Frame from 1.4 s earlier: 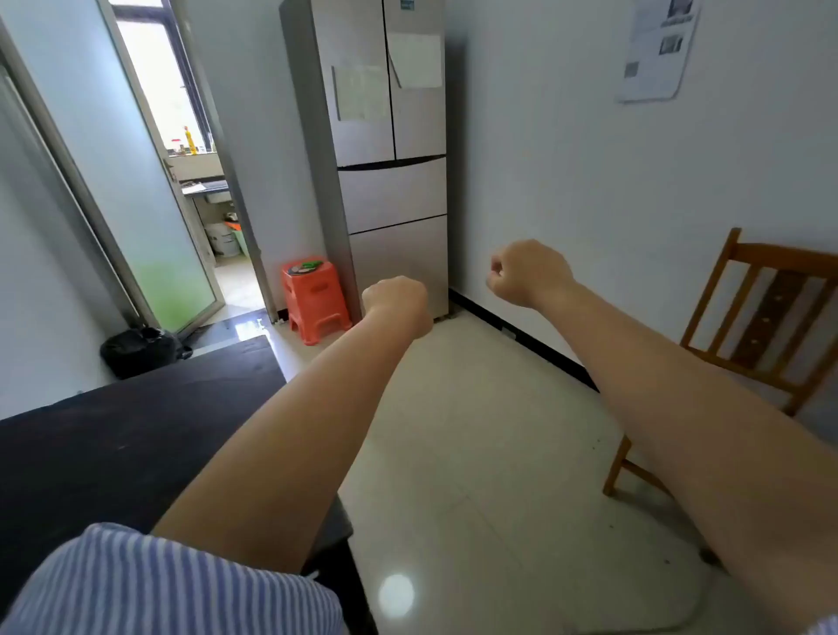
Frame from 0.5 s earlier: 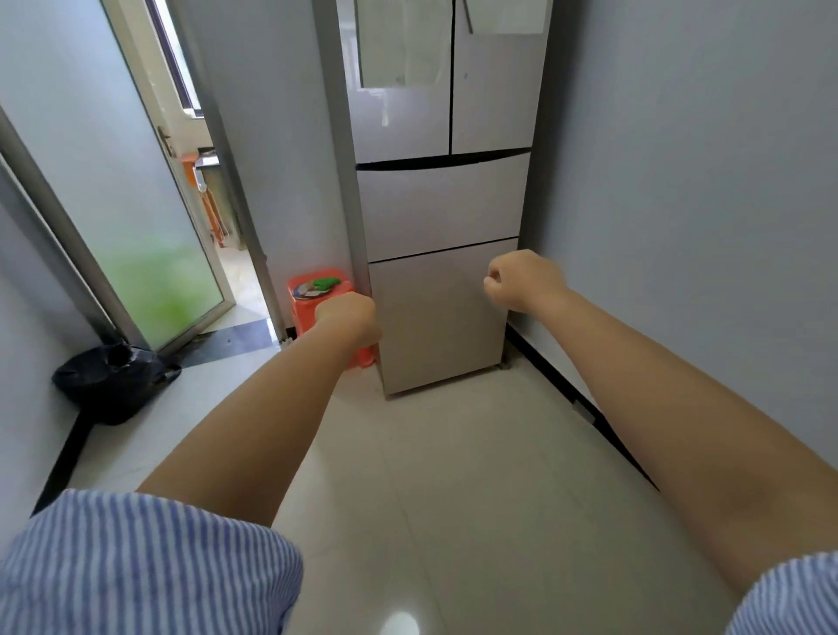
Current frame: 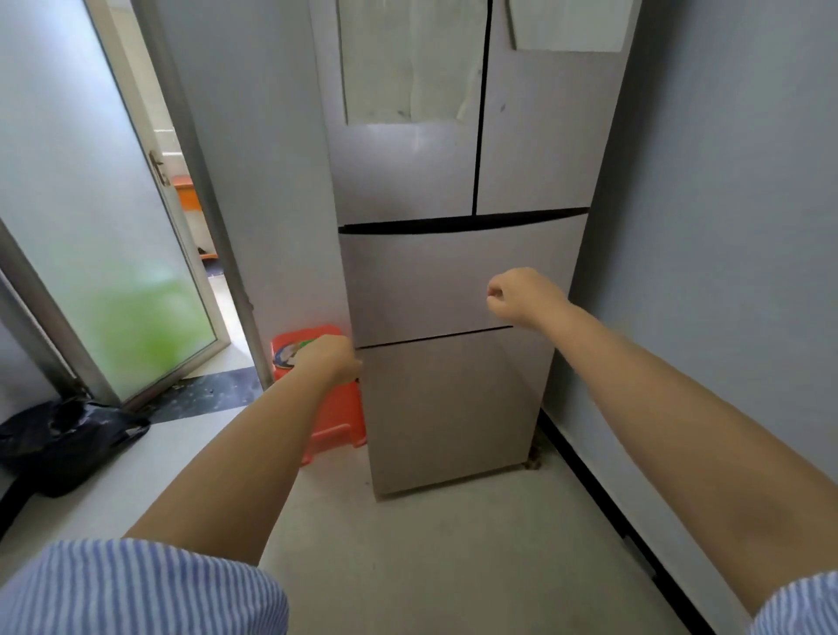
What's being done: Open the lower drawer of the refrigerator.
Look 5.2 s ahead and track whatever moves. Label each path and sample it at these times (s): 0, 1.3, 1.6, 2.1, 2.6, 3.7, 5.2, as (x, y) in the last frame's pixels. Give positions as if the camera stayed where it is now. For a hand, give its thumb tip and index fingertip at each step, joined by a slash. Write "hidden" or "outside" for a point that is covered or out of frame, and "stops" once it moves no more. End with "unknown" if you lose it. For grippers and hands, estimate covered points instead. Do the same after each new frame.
silver refrigerator compartment door: (461, 279) (467, 289) (484, 293) (552, 348) (647, 334) (586, 285) (586, 285)
left hand: (354, 359)/(351, 354) (366, 279)/(352, 268) (377, 294)/(366, 282) (517, 322)/(515, 288) (783, 288)/(791, 263) (521, 260)/(518, 258) (423, 291)/(430, 291)
right hand: (495, 293)/(495, 300) (413, 208)/(398, 195) (414, 256)/(402, 255) (610, 304)/(588, 299) outside (596, 256)/(585, 254) (481, 280)/(470, 280)

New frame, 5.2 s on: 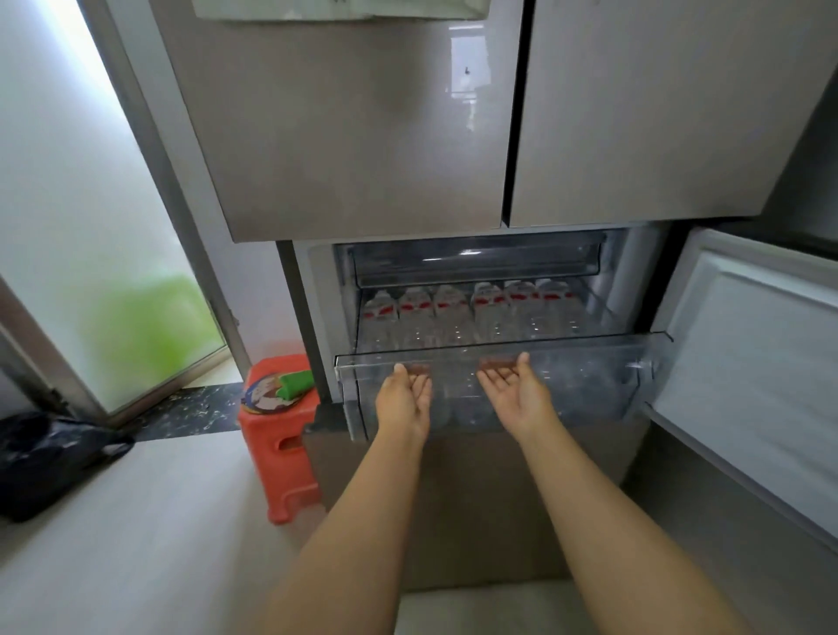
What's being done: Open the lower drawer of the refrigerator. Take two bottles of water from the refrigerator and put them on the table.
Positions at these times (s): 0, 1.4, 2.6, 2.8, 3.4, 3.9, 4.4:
clear plastic refrigerator drawer: (498, 367) (515, 409) stops
water bottle with red and white label: (416, 321) (416, 321) (446, 307) (439, 306) hidden hidden hidden
left hand: (403, 367)/(421, 364) (388, 383)/(378, 372) (412, 302)/(393, 300) (393, 284)/(373, 276) outside unknown
right hand: (517, 354)/(494, 354) (416, 350)/(427, 360) (453, 295)/(461, 293) (436, 292)/(446, 286) outside unknown

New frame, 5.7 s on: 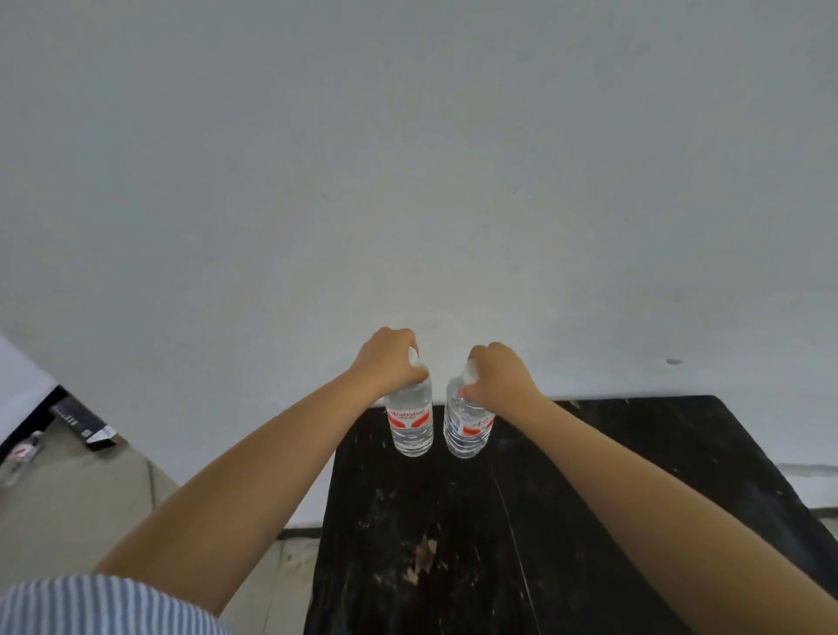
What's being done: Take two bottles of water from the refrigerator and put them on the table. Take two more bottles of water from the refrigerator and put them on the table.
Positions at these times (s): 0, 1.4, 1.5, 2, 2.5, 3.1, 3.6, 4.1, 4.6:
water bottle with red and white label: (410, 411) (380, 372) stops
water bottle with red and white label: (469, 416) (421, 371) stops
left hand: (426, 369)/(412, 355) (367, 305)/(374, 284) (380, 290)/(387, 272) outside unknown
right hand: (459, 378)/(472, 362) (452, 300)/(457, 285) (485, 281)/(489, 264) unknown

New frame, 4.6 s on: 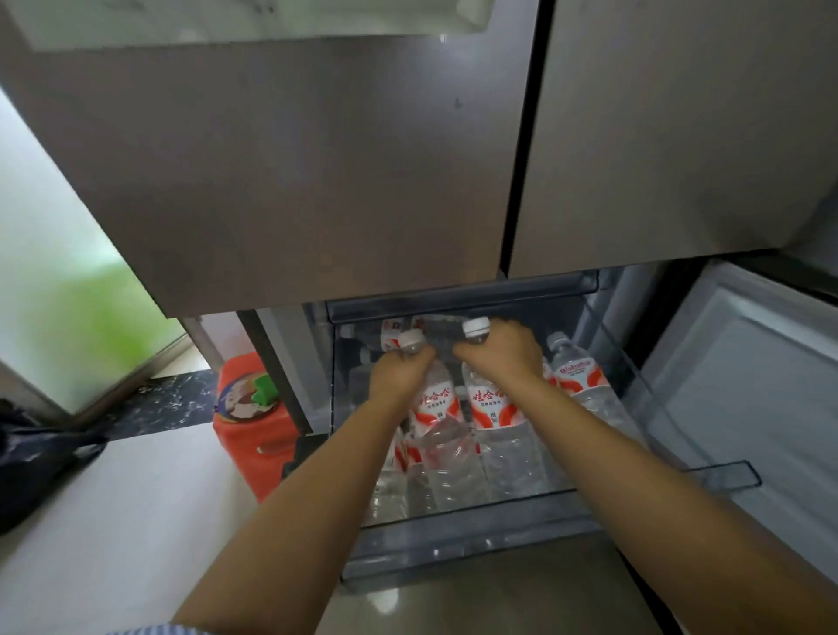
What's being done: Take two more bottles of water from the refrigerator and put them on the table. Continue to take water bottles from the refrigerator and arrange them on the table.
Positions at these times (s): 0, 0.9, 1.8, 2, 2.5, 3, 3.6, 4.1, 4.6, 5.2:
water bottle with red and white label: (498, 411) outside hidden hidden hidden hidden hidden hidden hidden hidden

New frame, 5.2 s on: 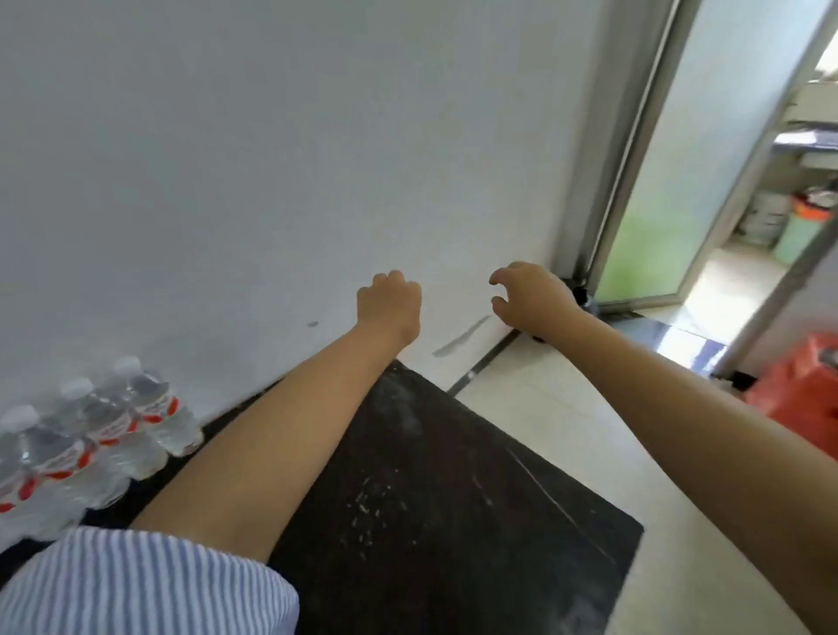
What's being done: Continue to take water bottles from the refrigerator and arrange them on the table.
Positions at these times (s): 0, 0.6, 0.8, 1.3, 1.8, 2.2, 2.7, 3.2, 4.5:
water bottle with red and white label: hidden hidden hidden outside outside outside outside outside (477, 614)
water bottle with red and white label: hidden hidden hidden outside outside outside outside outside (590, 469)
left hand: (396, 304)/(400, 297) outside outside outside outside outside outside outside (541, 525)/(519, 534)
right hand: (494, 290)/(488, 273) outside outside outside outside outside outside outside (610, 425)/(561, 385)

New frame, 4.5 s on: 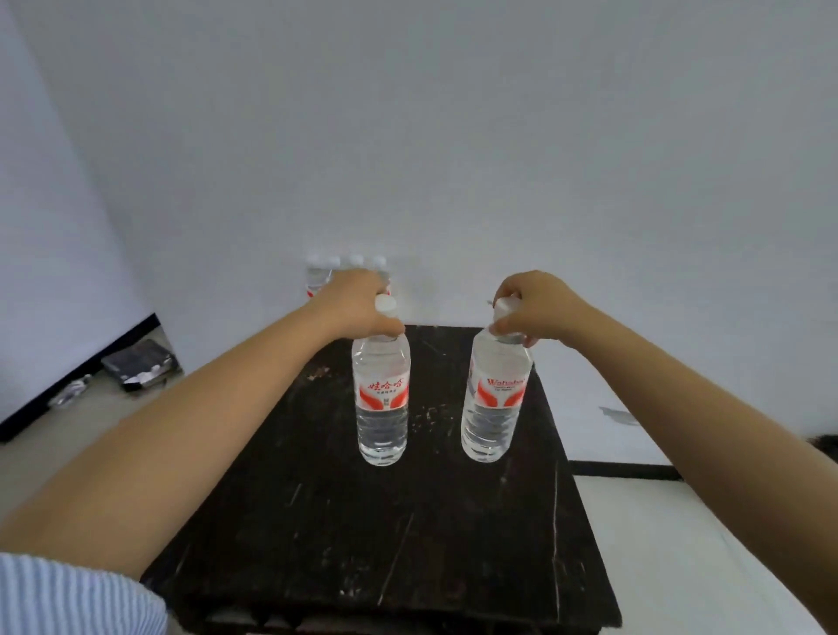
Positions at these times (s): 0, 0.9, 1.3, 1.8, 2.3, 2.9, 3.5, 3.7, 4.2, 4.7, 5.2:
water bottle with red and white label: (382, 388) (405, 298) (402, 308) (402, 313) (402, 313) hidden hidden hidden hidden hidden hidden
water bottle with red and white label: (496, 386) (432, 293) (421, 297) (422, 301) (422, 301) hidden hidden hidden hidden hidden hidden
left hand: (406, 324)/(389, 310) (411, 263)/(405, 257) (402, 271)/(399, 267) (402, 265)/(397, 259) (427, 225)/(429, 224) outside unknown
right hand: (487, 327)/(488, 303) (428, 263)/(430, 260) (415, 270)/(416, 263) (418, 272)/(421, 257) (475, 218)/(479, 214) outside unknown

